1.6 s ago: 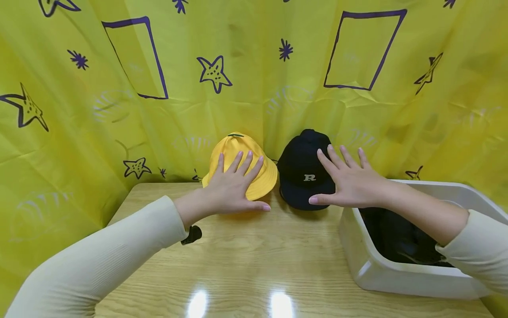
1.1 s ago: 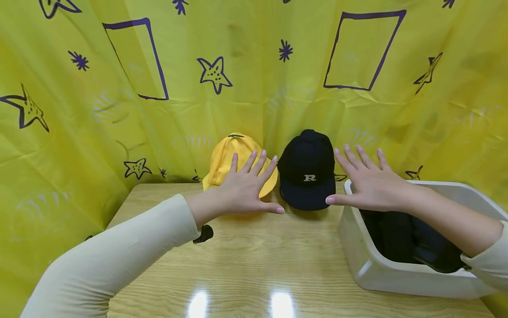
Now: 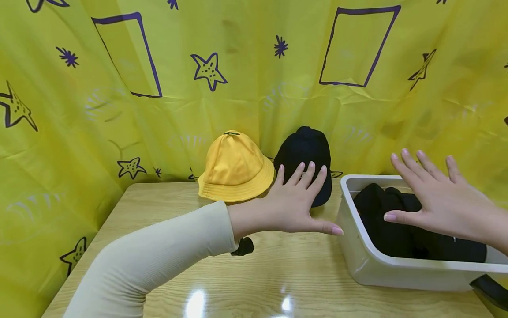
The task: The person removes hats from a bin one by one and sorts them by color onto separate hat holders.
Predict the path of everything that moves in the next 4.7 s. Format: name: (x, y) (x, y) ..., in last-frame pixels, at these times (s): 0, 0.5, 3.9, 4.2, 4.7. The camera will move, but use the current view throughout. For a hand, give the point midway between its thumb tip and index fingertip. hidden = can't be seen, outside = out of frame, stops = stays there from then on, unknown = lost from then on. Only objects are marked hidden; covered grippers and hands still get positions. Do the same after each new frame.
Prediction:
white plastic bin: (419, 239) (419, 239) (414, 235) (409, 235) (401, 234)
right hand: (394, 185) (417, 195) (492, 229) (492, 231) (481, 233)

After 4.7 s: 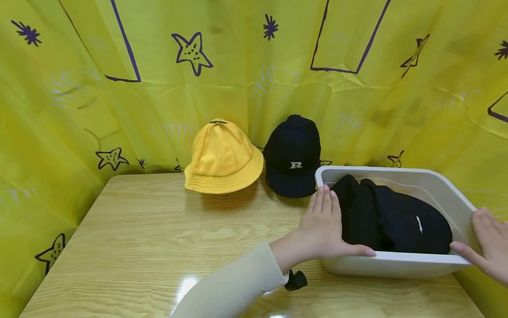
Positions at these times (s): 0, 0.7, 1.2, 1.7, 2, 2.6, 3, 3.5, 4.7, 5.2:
white plastic bin: (391, 226) (373, 227) (360, 226) (349, 226) (346, 225) (342, 226) (330, 227) (318, 228) (286, 230) (277, 230)
left hand: (359, 221) (337, 223) (323, 224) (312, 225) (306, 226) (299, 226) (286, 227) (272, 229) (232, 236) (223, 237)
right hand: (467, 222) (443, 224) (429, 224) (420, 223) (416, 224) (415, 226) (402, 225) (390, 228) (353, 231) (344, 231)

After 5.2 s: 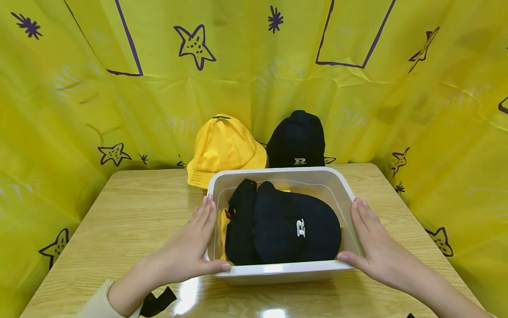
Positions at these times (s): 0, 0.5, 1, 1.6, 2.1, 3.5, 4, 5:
right hand: (349, 229) (349, 229) (345, 229) (349, 222) (343, 217) (265, 189) (257, 202) (289, 212)

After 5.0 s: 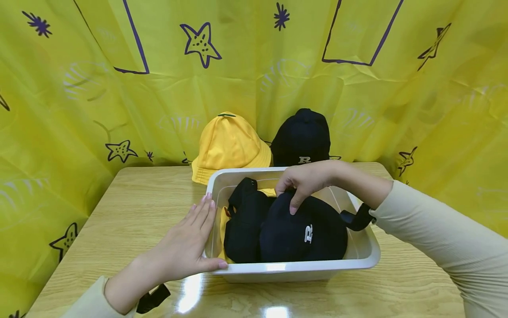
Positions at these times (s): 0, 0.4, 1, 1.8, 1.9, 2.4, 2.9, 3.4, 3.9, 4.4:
dark cap with white R: (302, 231) (304, 222) (304, 204) (296, 153) (296, 146) (299, 125) (308, 117) (299, 100) (299, 86) hidden
right hand: (293, 211) (300, 197) (310, 172) (317, 118) (317, 111) (324, 90) (334, 87) (335, 105) (343, 107) unknown

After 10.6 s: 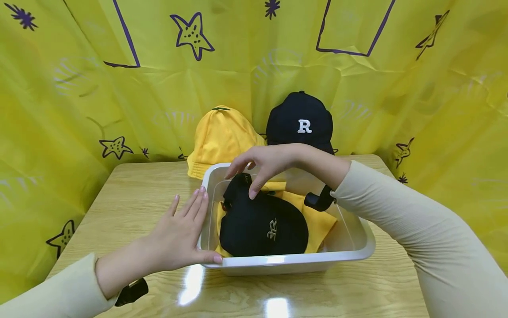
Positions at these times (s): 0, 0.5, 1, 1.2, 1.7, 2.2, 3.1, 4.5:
black cap with gold R: (262, 223) (262, 223) (268, 224) (267, 221) (274, 206) (283, 182) (291, 134) (314, 76)
right hand: (242, 188) (254, 212) (269, 211) (275, 206) (286, 185) (301, 156) (316, 105) unknown

